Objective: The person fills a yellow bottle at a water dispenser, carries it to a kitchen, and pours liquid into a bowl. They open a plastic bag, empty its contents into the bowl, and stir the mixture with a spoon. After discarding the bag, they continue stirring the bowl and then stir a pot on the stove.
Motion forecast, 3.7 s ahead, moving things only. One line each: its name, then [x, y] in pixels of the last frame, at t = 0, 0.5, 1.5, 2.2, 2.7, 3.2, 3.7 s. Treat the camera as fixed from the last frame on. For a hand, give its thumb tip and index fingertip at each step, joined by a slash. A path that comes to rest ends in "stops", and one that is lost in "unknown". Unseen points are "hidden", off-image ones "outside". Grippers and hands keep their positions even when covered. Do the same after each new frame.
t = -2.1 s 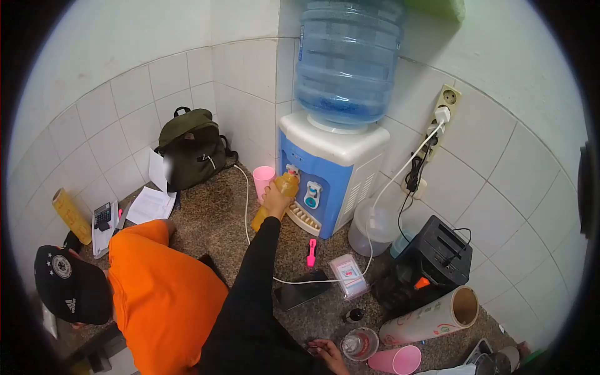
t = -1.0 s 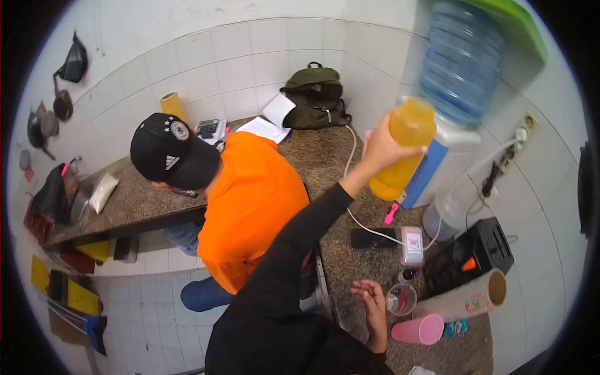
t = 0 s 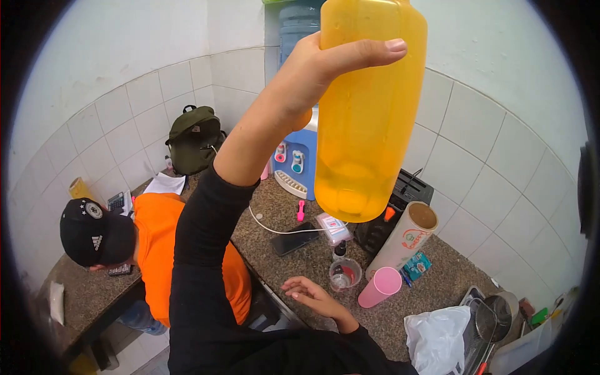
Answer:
yellow plastic bottle: [366, 108] [372, 125] [522, 271] [463, 373] hidden hidden hidden
left hand: [401, 54]/[387, 49] [400, 76]/[400, 70] [539, 283]/[553, 246] outside/[513, 360] unknown
right hand: [293, 293]/[286, 282] [293, 290]/[286, 279] [477, 329]/[482, 293] outside unknown

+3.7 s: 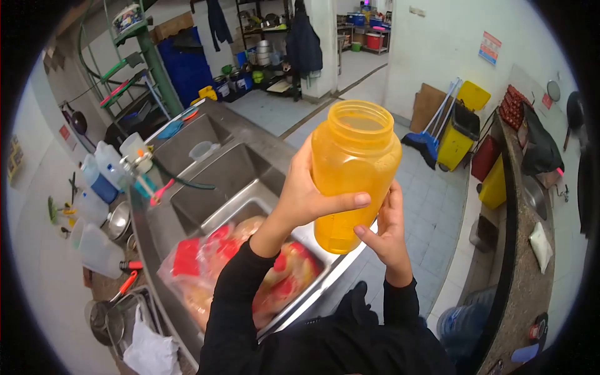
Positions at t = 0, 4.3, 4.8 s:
yellow plastic bottle: [352, 176] [330, 24] [320, 28]
left hand: [368, 198]/[348, 128] [331, 23]/[326, 23] [319, 26]/[315, 26]
right hand: [355, 226]/[380, 171] [360, 49]/[361, 50] [357, 48]/[357, 49]

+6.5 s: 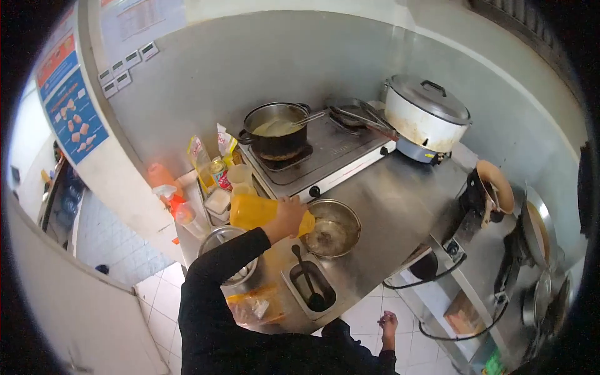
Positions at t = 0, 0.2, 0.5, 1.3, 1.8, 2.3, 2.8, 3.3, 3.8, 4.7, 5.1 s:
yellow plastic bottle: [270, 215] [276, 205] [292, 171] [305, 216] [282, 239] stops
plastic bag of red paste: [257, 307] [257, 307] [257, 307] [257, 307] [257, 307] [257, 307] [248, 306] [238, 287] [230, 208] [342, 192] [342, 200]
rectangular steel pan: [310, 286] [310, 286] [310, 286] [342, 280] [378, 258] stops
left hand: [291, 232]/[300, 207] [305, 214]/[310, 199] [328, 191]/[330, 179] [317, 223]/[300, 191] [297, 239]/[260, 231] [226, 315]/[212, 313] [239, 322]/[227, 319] [220, 314]/[219, 316] [173, 239]/[172, 243] [311, 170]/[316, 180] [321, 177]/[324, 178]
right hand: [385, 311]/[384, 310] [381, 279]/[380, 279] [367, 255]/[366, 253] [360, 265]/[353, 262] [382, 233]/[378, 227] [289, 308]/[284, 298] [230, 289]/[226, 288] [225, 269]/[214, 267] [297, 141]/[280, 137] [380, 153]/[376, 152] [358, 180]/[371, 157]

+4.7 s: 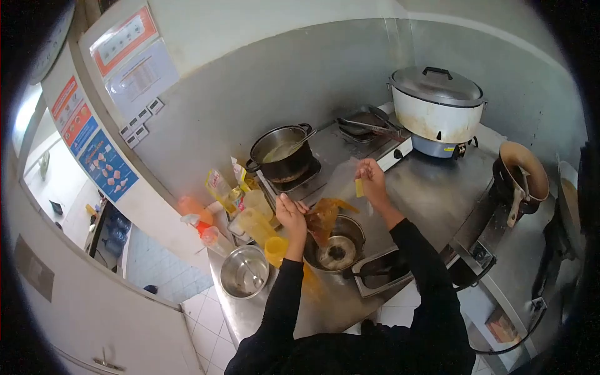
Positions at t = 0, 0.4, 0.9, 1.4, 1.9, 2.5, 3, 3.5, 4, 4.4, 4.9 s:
plastic bag of red paste: [330, 208] [330, 216] [329, 228] [327, 232] [330, 229] [325, 231] [335, 222] [335, 224] [330, 226] [332, 229] [327, 225]
left hand: [284, 192]/[292, 201] [299, 197]/[306, 197] [307, 211]/[306, 201] [315, 219]/[316, 214] [314, 222]/[310, 222] [313, 215]/[306, 212] [315, 230]/[317, 222] [316, 231]/[317, 225] [315, 234]/[314, 228] [318, 236]/[318, 231] [323, 225]/[315, 222]
right hand: [361, 163]/[358, 162] [338, 195]/[345, 170] [331, 206]/[331, 204] [323, 202]/[322, 205] [330, 205]/[328, 206] [324, 216]/[324, 212] [343, 208]/[340, 203] [343, 213]/[338, 208] [337, 210]/[328, 205] [337, 208]/[330, 203] [332, 215]/[328, 205]

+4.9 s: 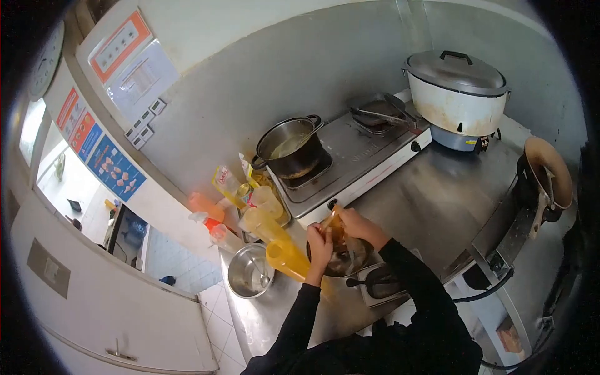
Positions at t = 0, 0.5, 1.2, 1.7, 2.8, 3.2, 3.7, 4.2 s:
plastic bag of red paste: [335, 227] [336, 229] [327, 228] [320, 250] [147, 282] [150, 283] [152, 267] [145, 261]
left hand: [329, 228]/[320, 225] [329, 231]/[322, 224] [320, 246]/[307, 235] [280, 334]/[274, 325] [169, 327]/[170, 324] [167, 298]/[173, 294] [145, 264]/[150, 263] [141, 256]/[143, 256]
right hand: [339, 217]/[334, 206] [343, 224]/[340, 219] [332, 211]/[330, 204] [318, 231]/[313, 227] [146, 289]/[144, 287] [142, 282]/[141, 281] [155, 270]/[158, 262] [174, 252]/[177, 250]

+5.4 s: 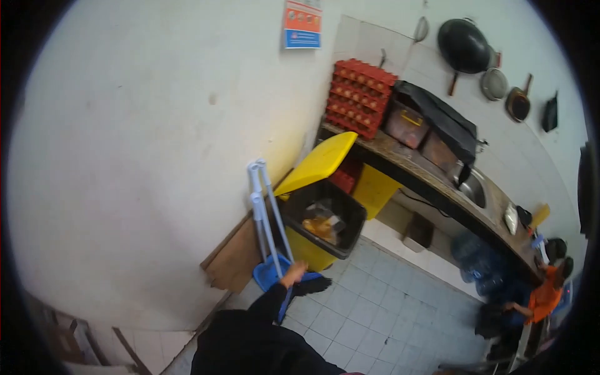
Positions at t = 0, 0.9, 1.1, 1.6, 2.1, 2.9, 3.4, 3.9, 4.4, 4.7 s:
left hand: [306, 260]/[306, 266] outside outside outside unknown
right hand: outside/[366, 374] [202, 353]/[204, 349] [205, 351]/[208, 350] [94, 342]/[97, 340] [106, 316]/[106, 314] [56, 267]/[58, 267] [44, 266]/[46, 266] [38, 267]/[39, 267] unknown

